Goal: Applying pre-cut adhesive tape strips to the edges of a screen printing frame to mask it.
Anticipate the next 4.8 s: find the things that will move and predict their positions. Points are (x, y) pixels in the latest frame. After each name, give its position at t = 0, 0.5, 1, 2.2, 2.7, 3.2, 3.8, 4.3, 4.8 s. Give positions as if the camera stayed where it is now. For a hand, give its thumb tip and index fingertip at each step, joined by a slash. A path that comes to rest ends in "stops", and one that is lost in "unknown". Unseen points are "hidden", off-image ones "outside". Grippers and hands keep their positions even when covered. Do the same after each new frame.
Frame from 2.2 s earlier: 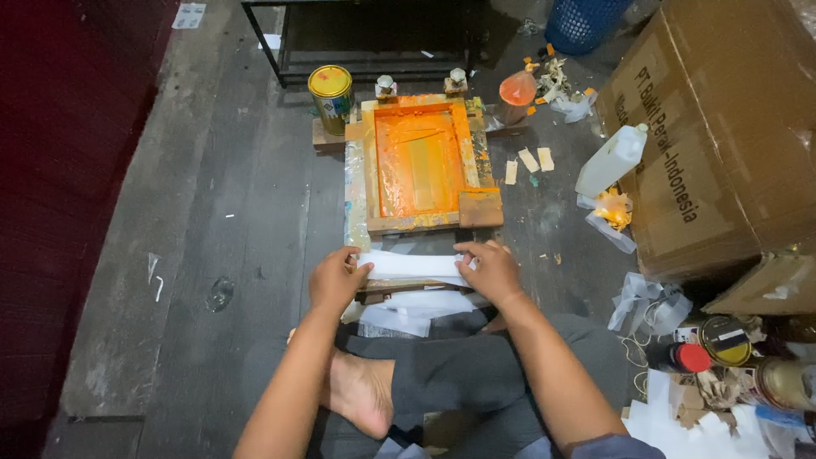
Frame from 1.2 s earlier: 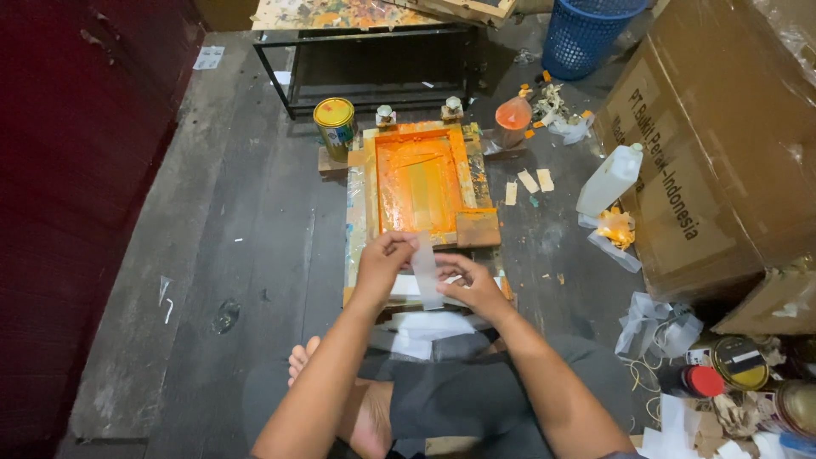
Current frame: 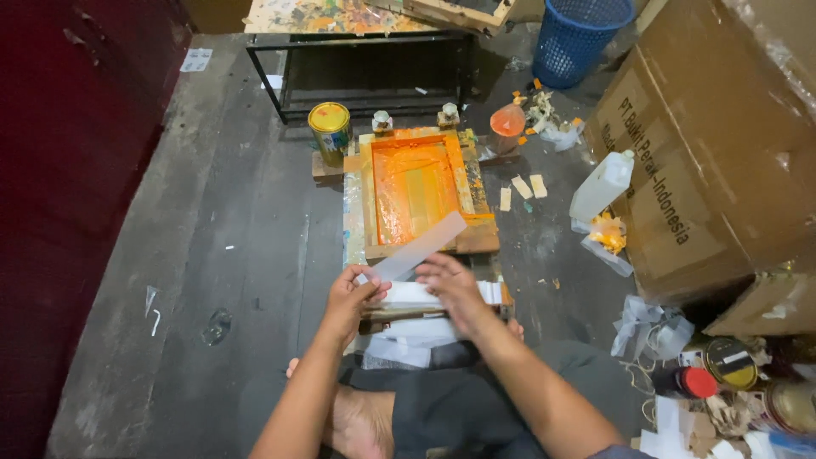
translucent white strip: (417, 249) (413, 261) (430, 264) (434, 271) (426, 268) (406, 250) (374, 242) (324, 238) (387, 251)
wooden screen printing frame with orange ink: (417, 193) (417, 193) (417, 193) (417, 193) (417, 193) (417, 193) (415, 193) (412, 174) (413, 148)
small wooden squeegee: (478, 235) (478, 235) (478, 235) (478, 235) (478, 235) (474, 229) (475, 223) (482, 193) (482, 141)
left hand: (378, 280)/(375, 273) (397, 300)/(390, 296) (400, 309)/(392, 307) (394, 307)/(393, 299) (388, 299)/(388, 290) (380, 290)/(379, 282) (358, 283)/(353, 275) (328, 277)/(319, 271) (379, 277)/(377, 268)
right hand: (429, 281)/(429, 257) (404, 290)/(410, 281) (429, 268)/(433, 264) (476, 232)/(462, 218) (461, 244)/(463, 229) (459, 266)/(453, 220) (458, 254)/(452, 232) (459, 225)/(460, 204) (461, 171)/(463, 141)

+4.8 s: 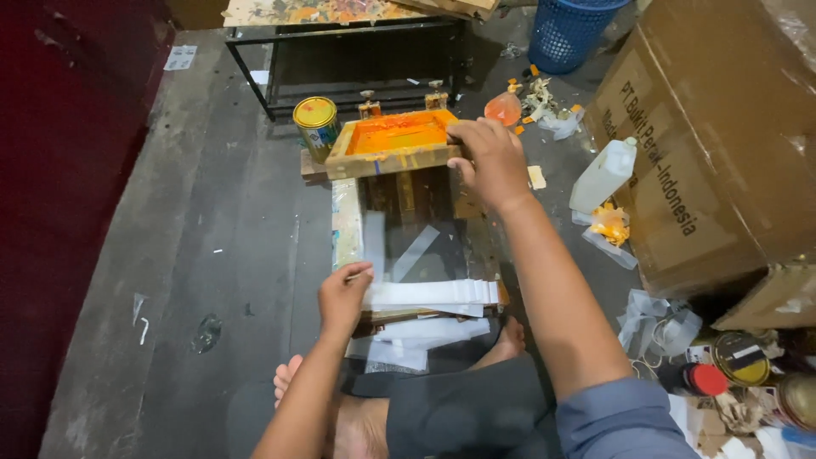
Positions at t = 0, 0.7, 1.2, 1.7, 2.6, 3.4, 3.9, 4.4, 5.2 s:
translucent white strip: (374, 249) (412, 217) (407, 211) (406, 209) (412, 223) (412, 223) (412, 223) (412, 223) hidden
wooden screen printing frame with orange ink: (400, 140) (405, 138) (402, 140) (401, 140) (404, 141) (407, 150) (412, 163) (411, 173) (410, 190)
small wooden squeegee: (469, 131) (469, 128) (463, 132) (462, 132) (465, 133) (467, 147) (488, 171) (473, 191) (459, 196)
left hand: (370, 275)/(367, 266) (410, 262)/(408, 256) (414, 262)/(410, 252) (414, 260)/(412, 247) (350, 246)/(338, 252) (360, 257)/(344, 259) (355, 260)/(343, 263) (350, 255)/(336, 258) (340, 246)/(340, 258)
right hand: (451, 163)/(451, 132) (458, 157)/(456, 127) (455, 160)/(454, 131) (455, 160)/(453, 131) (458, 162)/(455, 133) (463, 178)/(450, 154) (464, 210)/(456, 189) (462, 232)/(456, 209) (459, 202)/(444, 190)

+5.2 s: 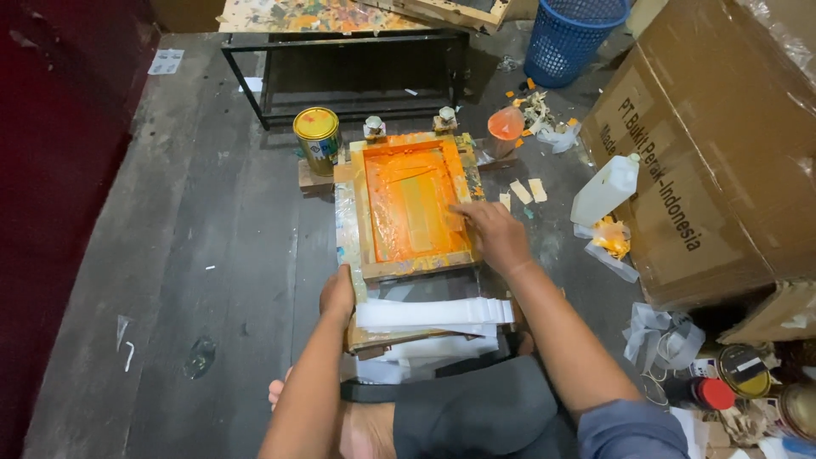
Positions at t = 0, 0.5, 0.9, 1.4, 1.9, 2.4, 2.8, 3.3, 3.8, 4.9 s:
small wooden squeegee: (474, 217) (418, 191) (417, 195) (434, 245) (426, 192) (425, 209) (430, 246) (431, 196) (425, 222) (420, 202)
right hand: (472, 221)/(457, 210) (412, 194)/(405, 192) (410, 200)/(406, 193) (428, 246)/(422, 245) (429, 198)/(416, 190) (424, 217)/(415, 206) (434, 252)/(425, 250) (435, 205)/(421, 192) (428, 227)/(416, 223) (422, 208)/(410, 199)

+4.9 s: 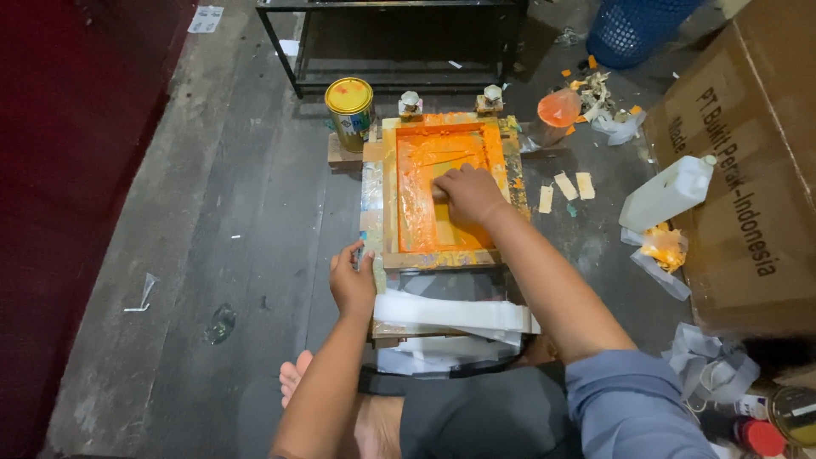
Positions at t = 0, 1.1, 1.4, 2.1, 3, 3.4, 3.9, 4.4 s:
small wooden squeegee: (450, 190) (447, 183) (451, 241) (444, 182) (442, 171) (445, 198) (444, 186) (446, 209)
right hand: (451, 198)/(439, 186) (446, 192)/(436, 185) (458, 257)/(442, 240) (440, 193)/(430, 177) (443, 177)/(430, 164) (448, 216)/(433, 201) (445, 196)/(437, 189) (449, 227)/(439, 215)

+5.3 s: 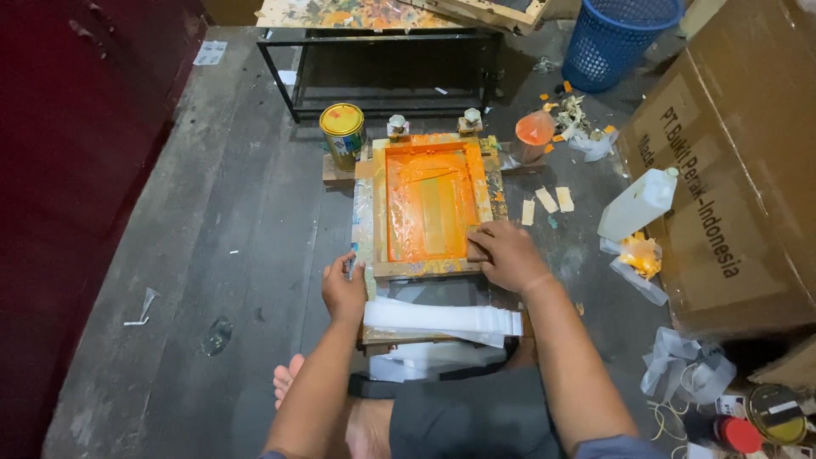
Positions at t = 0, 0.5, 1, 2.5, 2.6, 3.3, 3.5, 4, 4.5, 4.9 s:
translucent white strip: hidden hidden (435, 272) (435, 250) (435, 253) (437, 282) (424, 252) (410, 234) (418, 240) (433, 233)
wooden screen printing frame with orange ink: (432, 205) (432, 204) (431, 198) (433, 178) (434, 179) (432, 195) stops
small wooden squeegee: (485, 244) (491, 246) (504, 231) (530, 187) (529, 192) (513, 233) (506, 240) (498, 243) (514, 244) (514, 244)
left hand: (362, 265)/(355, 257) (362, 268)/(356, 258) (362, 271)/(354, 264) (421, 285)/(435, 277) (418, 287)/(427, 278) (385, 276)/(383, 271) (381, 273)/(376, 268) (390, 266)/(380, 256) (401, 268)/(392, 259) (408, 274)/(402, 265)
right hand: (482, 262)/(470, 237) (479, 277)/(467, 238) (480, 267)/(475, 234) (484, 222)/(486, 199) (482, 225)/(485, 201) (480, 258)/(477, 226) (480, 269)/(471, 236) (473, 274)/(462, 240) (404, 274)/(406, 270) (426, 255)/(427, 255)

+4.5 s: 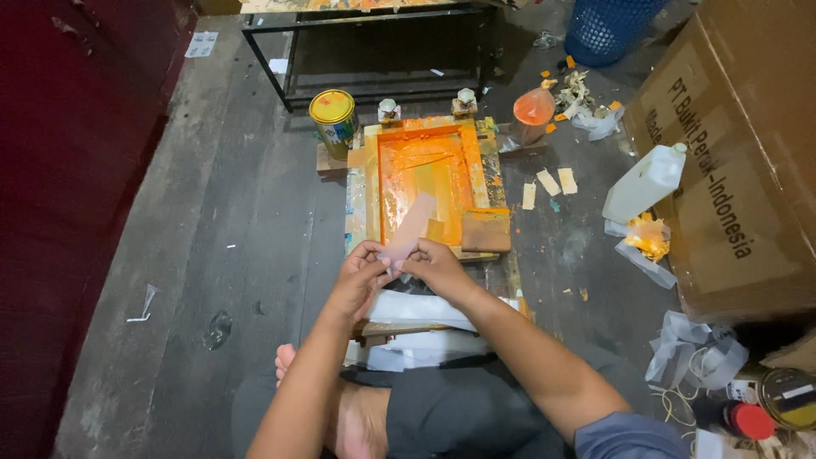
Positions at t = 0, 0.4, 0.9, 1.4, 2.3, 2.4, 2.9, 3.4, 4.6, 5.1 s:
translucent white strip: (408, 231) (424, 222) (435, 229) (438, 232) (449, 241) (451, 241) (444, 237) (441, 234) (436, 230) (437, 238)
left hand: (391, 260)/(383, 250) (399, 265)/(393, 256) (400, 267)/(395, 258) (401, 270)/(396, 259) (413, 301)/(418, 271) (413, 295)/(416, 269) (410, 287)/(409, 261) (410, 282)/(411, 254) (402, 282)/(399, 255) (404, 286)/(403, 260)
right hand: (395, 265)/(398, 262) (418, 245)/(419, 245) (452, 217)/(450, 216) (476, 201)/(473, 200) (487, 205)/(474, 182) (488, 207)/(476, 179) (482, 203)/(479, 180) (466, 211)/(464, 200) (469, 211)/(470, 202) (477, 206)/(477, 203)

